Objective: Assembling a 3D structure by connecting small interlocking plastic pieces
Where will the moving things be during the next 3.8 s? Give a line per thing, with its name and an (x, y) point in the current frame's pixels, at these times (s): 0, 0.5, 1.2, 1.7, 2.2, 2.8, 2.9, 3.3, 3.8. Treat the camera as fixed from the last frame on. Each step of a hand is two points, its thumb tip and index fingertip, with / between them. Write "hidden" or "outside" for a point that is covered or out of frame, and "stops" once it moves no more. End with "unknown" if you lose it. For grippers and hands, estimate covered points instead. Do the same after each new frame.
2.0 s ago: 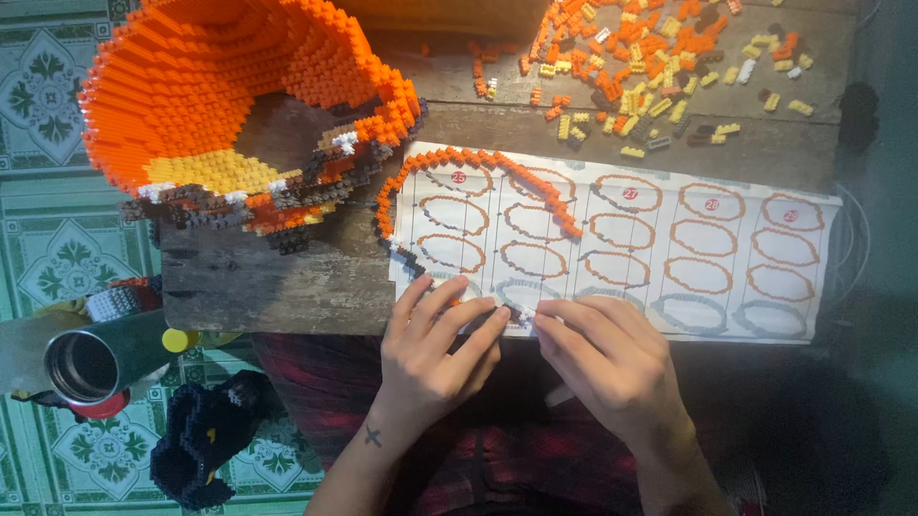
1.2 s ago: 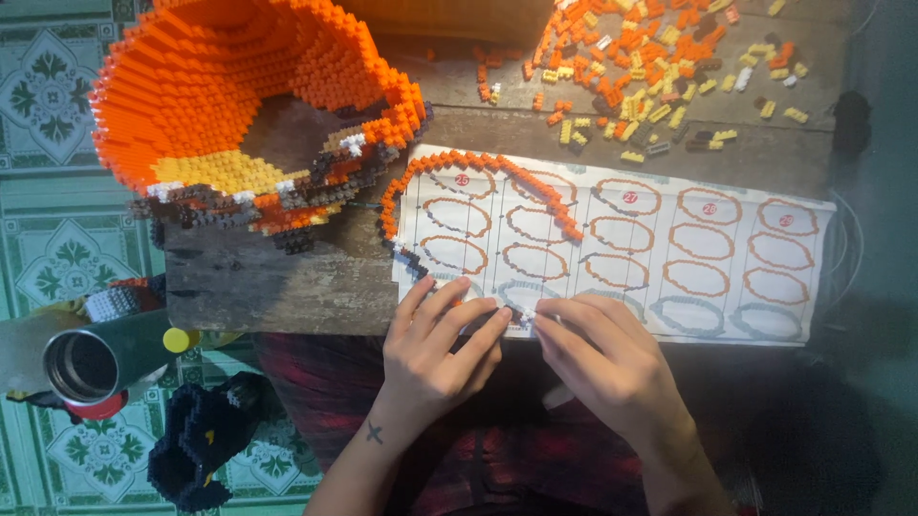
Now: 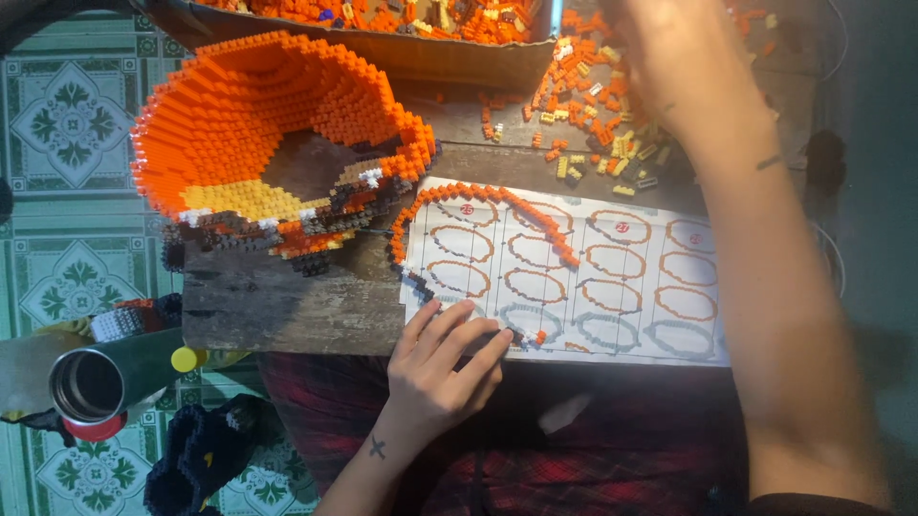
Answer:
small orange brick: hidden hidden hidden (565, 296) (557, 399) (563, 423) (566, 428) (571, 442) (579, 451)
small orange brick: hidden hidden hidden (569, 291) (557, 391) (565, 415) (568, 421) (574, 435) (583, 447)
left hand: (498, 357)/(508, 335) (497, 357)/(507, 335) (495, 356)/(507, 335) (524, 386)/(521, 340) (553, 416)/(556, 404) (561, 433)/(560, 428) (564, 440)/(564, 435) (570, 450)/(576, 442) (576, 458)/(582, 445)
right hand: (634, 32)/(614, 9) (618, 32)/(599, 37) unknown

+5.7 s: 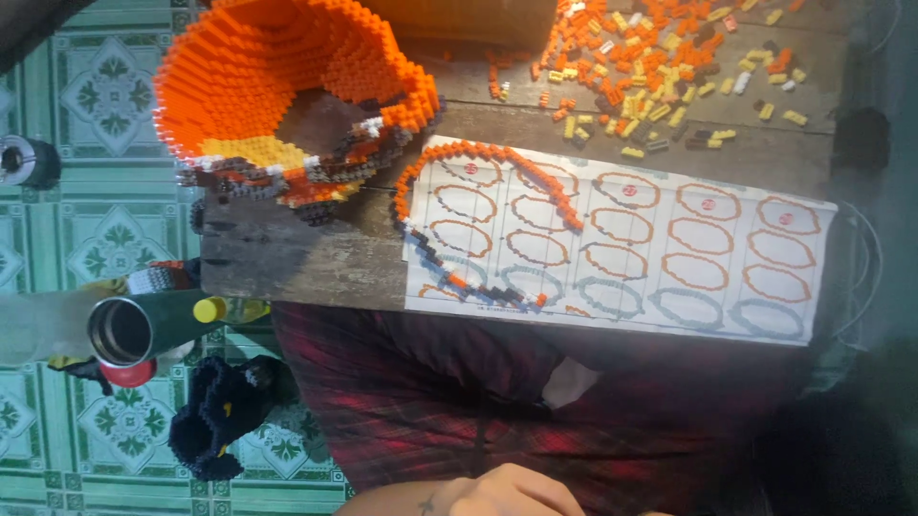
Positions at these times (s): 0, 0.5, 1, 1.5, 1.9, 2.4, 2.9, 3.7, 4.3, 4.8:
small orange brick: hidden hidden hidden (534, 282) (560, 294) (553, 290) (550, 290) (545, 289) (541, 287) (538, 284)
small orange brick: hidden hidden hidden (588, 183) (567, 191) stops

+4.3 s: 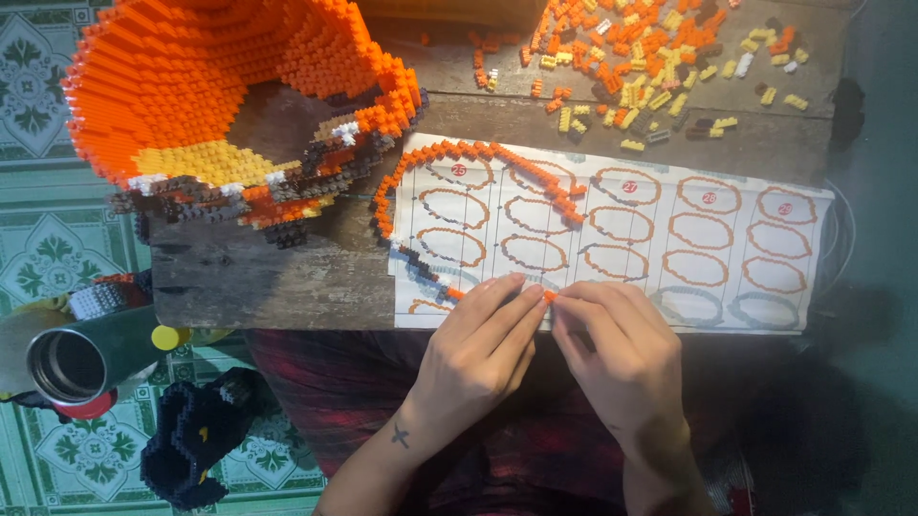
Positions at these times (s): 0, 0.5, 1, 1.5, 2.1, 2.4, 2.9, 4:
small orange brick: (577, 191) (577, 191) (577, 191) (577, 191) (593, 242) (601, 266) (563, 307) (560, 299)
right hand: (561, 299)/(560, 308) (560, 298)/(558, 309) (563, 311)/(556, 301) (605, 216)/(593, 201) (609, 248)/(608, 254) (612, 276)/(608, 271) (569, 314)/(565, 314) (565, 309)/(560, 312)

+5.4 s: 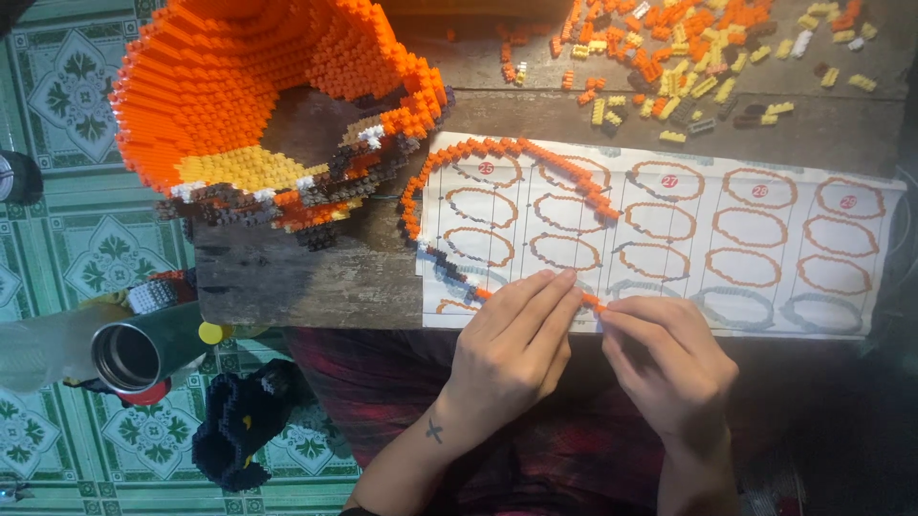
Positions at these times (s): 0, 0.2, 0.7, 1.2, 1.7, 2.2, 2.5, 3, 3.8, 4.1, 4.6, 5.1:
curved chain of orange, black and white bricks: (430, 162) (430, 162) (430, 162) (430, 162) (430, 162) (430, 162) (430, 162) (430, 162) (424, 154) (425, 153) (421, 144) (420, 146)
small orange brick: (588, 300) (588, 300) (588, 300) (588, 300) (588, 300) (588, 300) (588, 300) (586, 296) (587, 300) (596, 293) (585, 282) (578, 280)
left hand: (558, 320)/(578, 289) (558, 320)/(579, 288) (560, 320)/(579, 289) (559, 320)/(579, 288) (559, 319)/(579, 287) (565, 316)/(571, 293) (565, 326)/(576, 298) (561, 321)/(579, 298) (584, 310)/(583, 287) (590, 306)/(576, 300) (596, 290)/(568, 293) (594, 298)/(568, 299)
right hand: (608, 317)/(605, 316) (609, 317)/(605, 316) (610, 316)/(605, 316) (610, 315)/(605, 313) (612, 314)/(606, 314) (616, 312)/(612, 308) (617, 306)/(614, 304) (598, 301)/(604, 292) (595, 309)/(593, 295) (604, 299)/(591, 290) (592, 288)/(594, 280) (593, 284)/(594, 276)

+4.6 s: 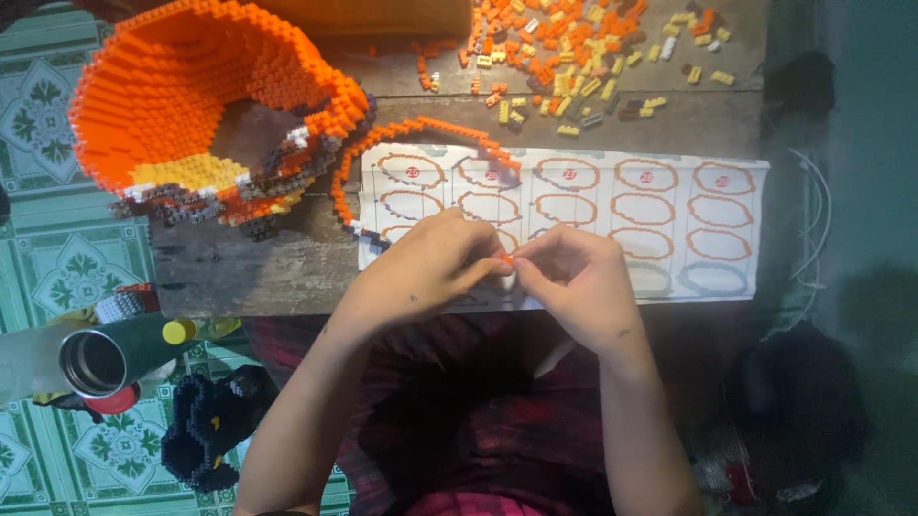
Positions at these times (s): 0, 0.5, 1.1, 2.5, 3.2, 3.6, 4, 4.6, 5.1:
small orange brick: (509, 261) (505, 259) hidden (654, 141) stops
small orange brick: hidden hidden (542, 281) (542, 281) (542, 281) (542, 281) (542, 281) (585, 243) (580, 241)
small orange brick: hidden hidden hidden outside (605, 128) (626, 232) (542, 259) hidden hidden
left hand: (509, 263)/(489, 269) (510, 271)/(491, 274) (506, 280)/(508, 276) (520, 306)/(512, 255) (511, 314)/(510, 257) (482, 322)/(489, 310) (497, 284)/(503, 275) (490, 305)/(497, 280) (492, 308)/(500, 281)
right hand: (511, 264)/(514, 257) (514, 261)/(515, 254) (633, 114)/(633, 116) outside (591, 117)/(602, 128) (621, 242)/(633, 227) (552, 263)/(545, 260) (590, 235)/(581, 236) (536, 265)/(521, 255)

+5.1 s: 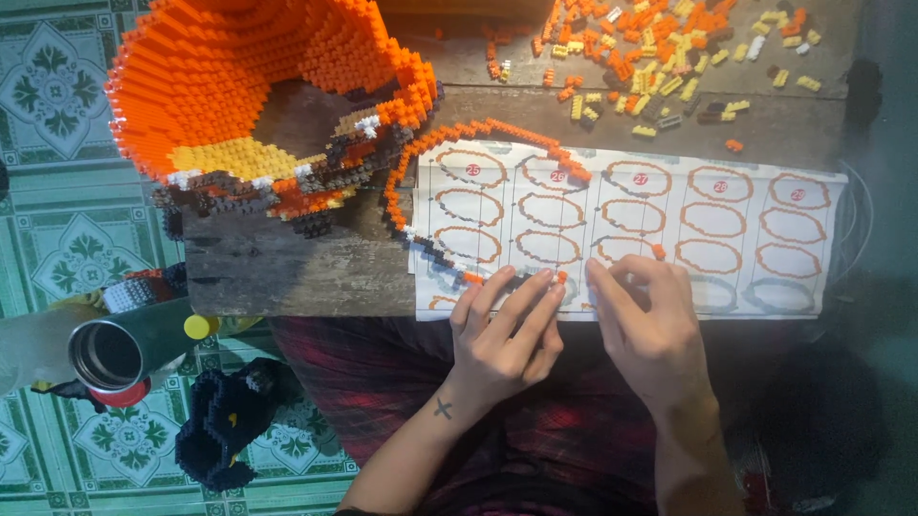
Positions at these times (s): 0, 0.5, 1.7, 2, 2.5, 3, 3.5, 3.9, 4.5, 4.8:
right hand: (602, 275)/(588, 264) (588, 279)/(579, 278) (580, 276)/(573, 283) (581, 279)/(572, 285) (580, 282)/(577, 292) (578, 296)/(593, 307) (578, 296)/(575, 290) (680, 268)/(683, 239) (630, 283)/(630, 280) (628, 284)/(626, 279)

